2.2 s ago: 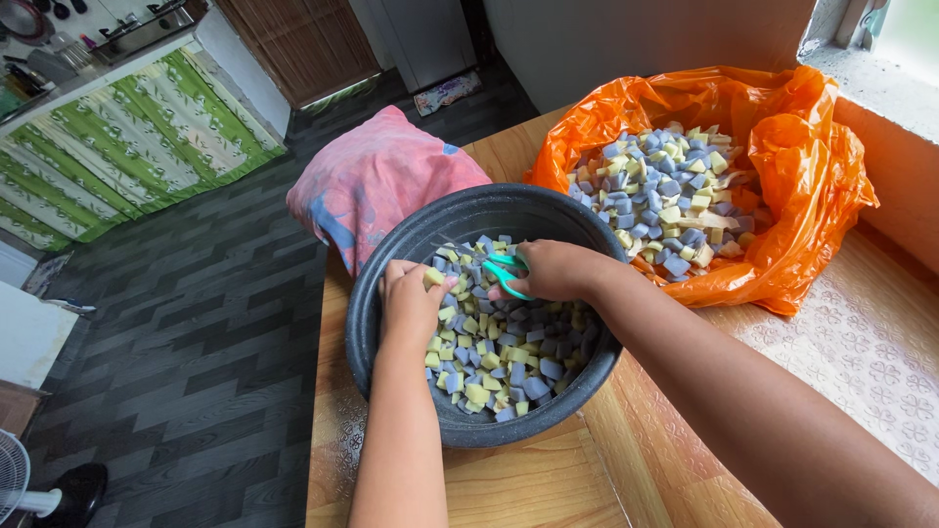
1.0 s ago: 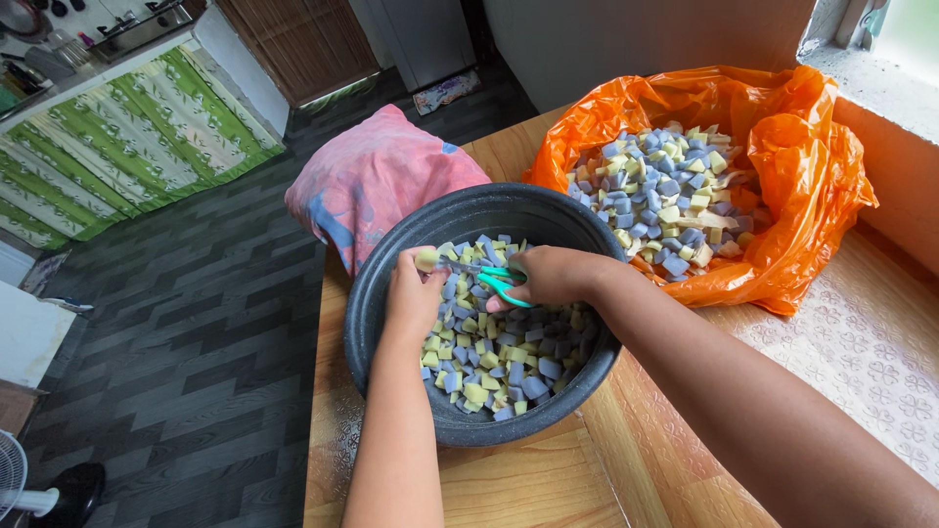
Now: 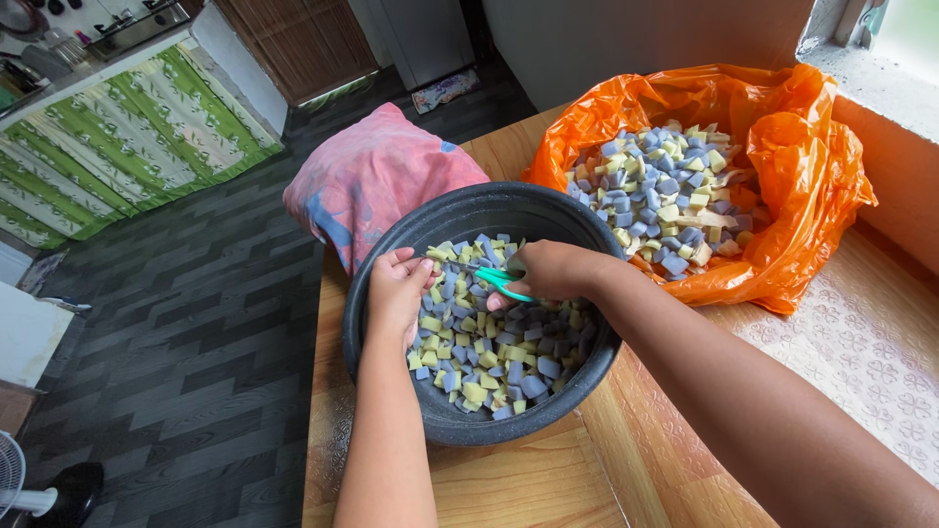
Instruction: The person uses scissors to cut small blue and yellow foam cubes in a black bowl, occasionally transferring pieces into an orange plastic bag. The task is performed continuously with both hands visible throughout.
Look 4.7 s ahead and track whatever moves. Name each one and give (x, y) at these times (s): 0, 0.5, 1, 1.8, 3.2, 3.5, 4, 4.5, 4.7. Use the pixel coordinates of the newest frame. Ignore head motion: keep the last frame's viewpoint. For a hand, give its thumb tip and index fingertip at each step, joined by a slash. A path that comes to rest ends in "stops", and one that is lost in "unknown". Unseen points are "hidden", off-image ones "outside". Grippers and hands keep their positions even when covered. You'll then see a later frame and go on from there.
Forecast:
green-handled scissors: (484, 273) (484, 279) (484, 280) (485, 277) (493, 234) (491, 210) (489, 235) (486, 258) (484, 268)
blue foam pieces: hidden hidden hidden hidden hidden hidden (443, 275) (426, 266) (431, 268)
left hand: (429, 262)/(411, 251) (440, 274)/(417, 254) (445, 277)/(423, 256) (423, 259)/(420, 252) (531, 329)/(505, 249) (504, 336)/(502, 306) (467, 281)/(455, 267) (443, 275)/(419, 252) (440, 273)/(436, 268)
right hand: (500, 295)/(516, 293) (498, 309)/(518, 287) (492, 317)/(519, 295) (489, 323)/(517, 287) (505, 266)/(533, 247) (486, 252)/(529, 239) (502, 263)/(527, 253) (509, 284)/(523, 263) (492, 303)/(524, 283)

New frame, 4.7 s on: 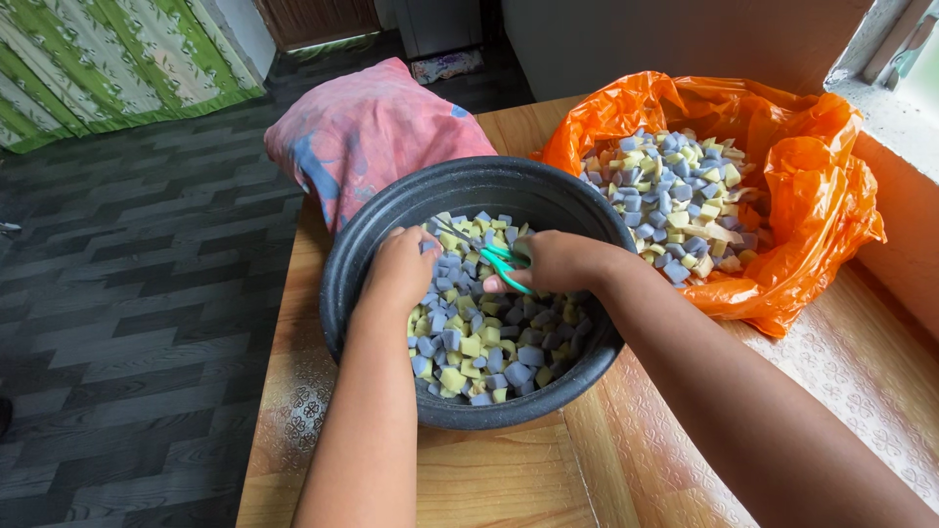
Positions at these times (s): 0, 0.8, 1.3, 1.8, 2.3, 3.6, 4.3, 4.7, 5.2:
blue foam pieces: (428, 243) (441, 223) (438, 225) (445, 224) (440, 222) (442, 224) (446, 229) (438, 234) (427, 234)
left hand: (437, 250)/(433, 245) (438, 234)/(426, 207) (439, 232)/(399, 196) (445, 232)/(399, 191) (441, 230)/(389, 195) (442, 235)/(407, 204) (444, 238)/(411, 207) (445, 243)/(415, 210) (424, 240)/(395, 212)

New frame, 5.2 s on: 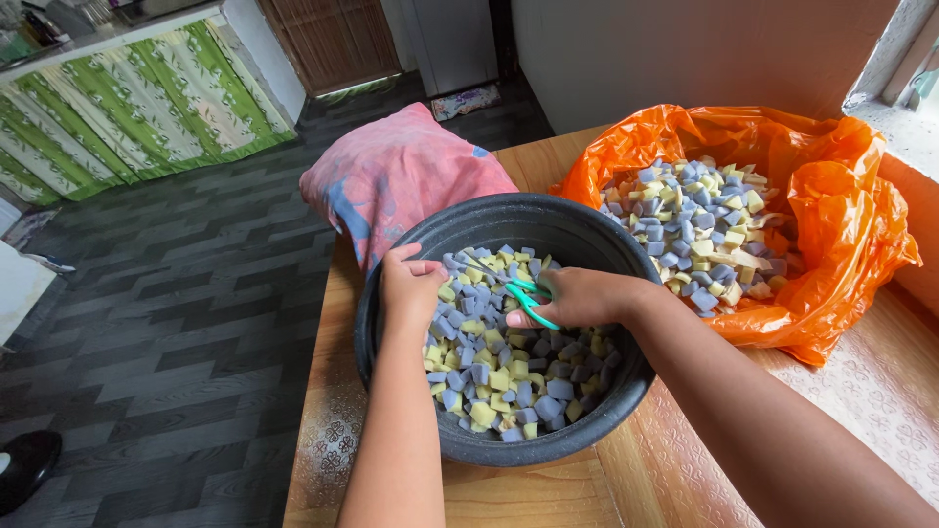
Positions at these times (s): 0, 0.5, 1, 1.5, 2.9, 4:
green-handled scissors: (509, 285) (508, 287) (505, 286) (513, 256) (509, 280) (510, 274)
left hand: (445, 273)/(416, 247) (466, 276)/(422, 239) (468, 281)/(421, 229) (463, 278)/(461, 253) (461, 249)/(456, 242) (477, 262)/(473, 260)
right hand: (509, 324)/(544, 309) (507, 323)/(540, 317) (503, 322)/(523, 311) (506, 292)/(548, 293) (506, 324)/(542, 301) (504, 313)/(542, 298)

